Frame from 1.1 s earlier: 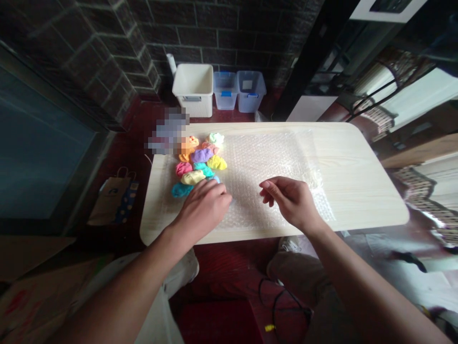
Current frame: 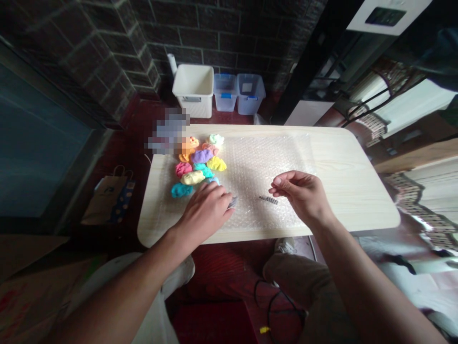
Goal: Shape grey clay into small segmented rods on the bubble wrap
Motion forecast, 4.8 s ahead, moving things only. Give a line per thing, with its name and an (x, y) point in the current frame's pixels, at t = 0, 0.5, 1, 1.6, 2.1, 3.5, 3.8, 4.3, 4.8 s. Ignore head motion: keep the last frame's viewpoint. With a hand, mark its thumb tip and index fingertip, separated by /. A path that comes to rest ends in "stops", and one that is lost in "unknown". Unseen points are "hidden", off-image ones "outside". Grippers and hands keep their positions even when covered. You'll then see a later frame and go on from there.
segmented grey clay rod: (268, 200) (268, 200) (268, 200) (268, 200) (268, 200) (262, 195) (251, 193) (245, 194) (243, 191)
left hand: (233, 207)/(231, 204) (231, 194)/(229, 202) (234, 194)/(231, 202) (235, 195)/(233, 202) (234, 195)/(232, 203) (255, 197)/(254, 198) (247, 192)/(246, 190) (247, 189)/(245, 190) (244, 187)/(241, 187)
right hand: (273, 180)/(275, 182) (279, 170)/(277, 179) (274, 181)/(269, 178) (277, 185)/(277, 183) (269, 189)/(278, 189) (264, 202)/(274, 196) (278, 181)/(274, 176) (266, 189)/(266, 189) (280, 190)/(277, 187)

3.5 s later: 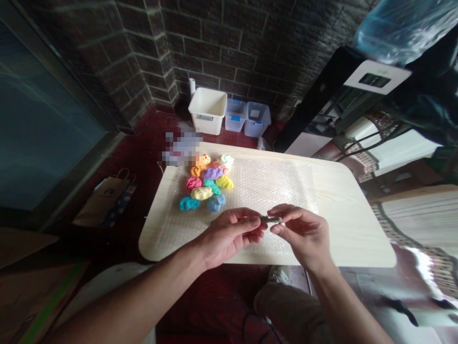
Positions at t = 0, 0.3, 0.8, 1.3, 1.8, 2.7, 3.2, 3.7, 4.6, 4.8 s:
segmented grey clay rod: (270, 220) (258, 216) (253, 217) stops
left hand: (264, 222)/(262, 222) (256, 215)/(253, 212) (256, 212)/(253, 213) (254, 210)/(249, 210) (253, 209)/(249, 209) (252, 207)/(248, 208) (252, 207)/(248, 208) (253, 209)/(250, 208) (257, 213)/(248, 210) (257, 213)/(250, 208)
right hand: (272, 227)/(281, 223) (284, 208)/(280, 203) (273, 215)/(273, 214) (288, 218)/(284, 214) (293, 224)/(294, 225) (283, 214)/(277, 210) (286, 205)/(284, 223) (279, 210)/(272, 207) (288, 215)/(285, 218) (284, 215)/(281, 213)

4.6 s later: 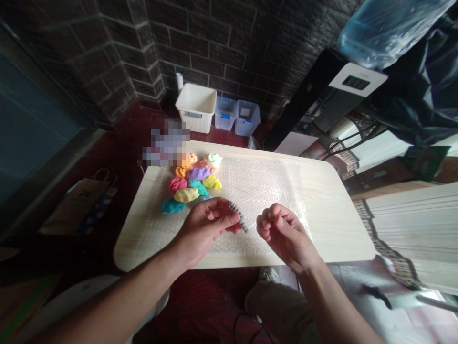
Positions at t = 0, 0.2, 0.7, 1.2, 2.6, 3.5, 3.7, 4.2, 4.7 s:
segmented grey clay rod: (238, 217) (239, 217) (240, 218) (240, 218) (241, 217) (242, 219) (246, 220) (249, 222) (249, 222)
left hand: (243, 216)/(234, 212) (243, 216)/(236, 210) (243, 218)/(236, 212) (247, 226)/(238, 216) (245, 221)/(236, 213) (247, 224)/(244, 216) (248, 224)/(245, 217) (247, 230)/(246, 216) (247, 228)/(245, 219)
right hand: (275, 217)/(272, 219) (271, 216)/(268, 214) (267, 220)/(267, 216) (251, 225)/(252, 222) (251, 223)/(250, 219) (253, 227)/(250, 224) (251, 229)/(250, 224) (253, 229)/(253, 225) (253, 228)/(254, 225)

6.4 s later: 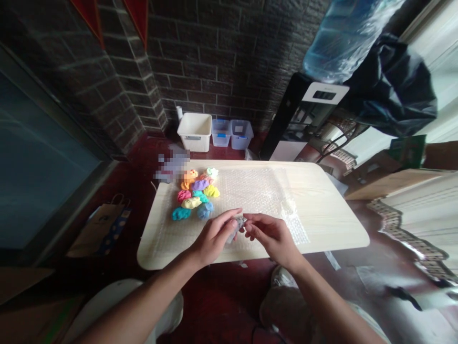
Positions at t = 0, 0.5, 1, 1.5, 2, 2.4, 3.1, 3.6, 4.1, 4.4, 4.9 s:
grey clay lump: (235, 227) (243, 233) (235, 231) (237, 232) (237, 234) (236, 232) (237, 233) (235, 231) (235, 232) (233, 228) hidden
left hand: (236, 220)/(242, 212) (243, 230)/(250, 215) (242, 235)/(249, 216) (242, 235)/(247, 228) (240, 235)/(244, 235) (241, 232)/(244, 230) (241, 235)/(245, 232) (240, 233)/(245, 228) (240, 234)/(244, 228) (235, 229)/(240, 226) (227, 223)/(227, 223)
right hand: (247, 228)/(241, 221) (249, 234)/(246, 235) (247, 233)/(245, 237) (246, 230)/(244, 236) (244, 235)/(247, 238) (255, 221)/(258, 226) (247, 235)/(246, 235) (245, 231)/(243, 232) (251, 226)/(252, 230) (263, 212)/(268, 215) (258, 216)/(263, 219)

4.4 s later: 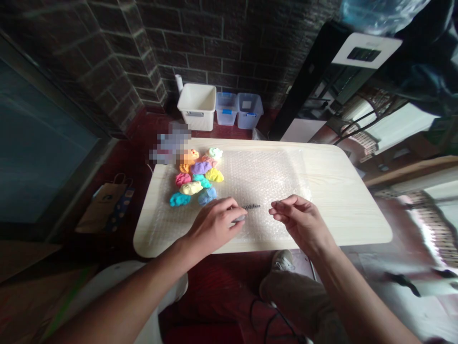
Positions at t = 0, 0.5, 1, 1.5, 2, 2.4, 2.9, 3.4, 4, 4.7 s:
segmented grey clay rod: (251, 206) (251, 206) (251, 206) (255, 208) (248, 208) (246, 207) (241, 198) (243, 199) (239, 198) (236, 195)
left hand: (241, 219)/(247, 216) (231, 211)/(232, 211) (251, 210)/(245, 203) (248, 208)/(248, 212) (248, 211)/(250, 208) (250, 210)/(244, 206) (245, 200)/(244, 196) (246, 202)/(246, 198) (242, 199)/(240, 198) (237, 196)/(235, 195)
right hand: (278, 204)/(282, 206) (269, 207)/(274, 210) (272, 193)/(267, 195) (272, 195)/(275, 202) (270, 199)/(268, 195) (264, 209)/(267, 209) (266, 208)/(260, 206) (271, 199)/(272, 211) (269, 204)/(262, 202) (269, 207)/(267, 206)

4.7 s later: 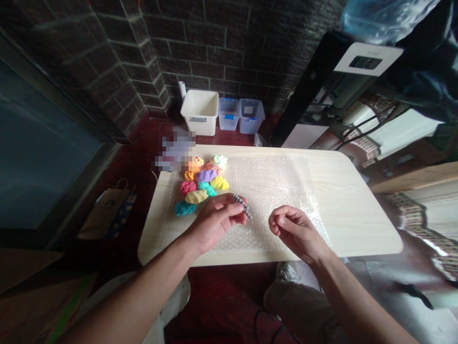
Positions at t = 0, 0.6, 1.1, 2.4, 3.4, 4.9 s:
segmented grey clay rod: (243, 205) (244, 207) (243, 208) (249, 211) (248, 211) (256, 217)
left hand: (245, 207)/(243, 206) (246, 208)/(246, 207) (245, 206)/(253, 200) (253, 211)/(251, 212) (253, 212)/(250, 212) (260, 221)/(256, 215)
right hand: (277, 218)/(275, 217) (282, 210)/(280, 226) (272, 219)/(264, 214) (274, 227)/(276, 226) (275, 222)/(271, 223) (265, 220)/(264, 222)

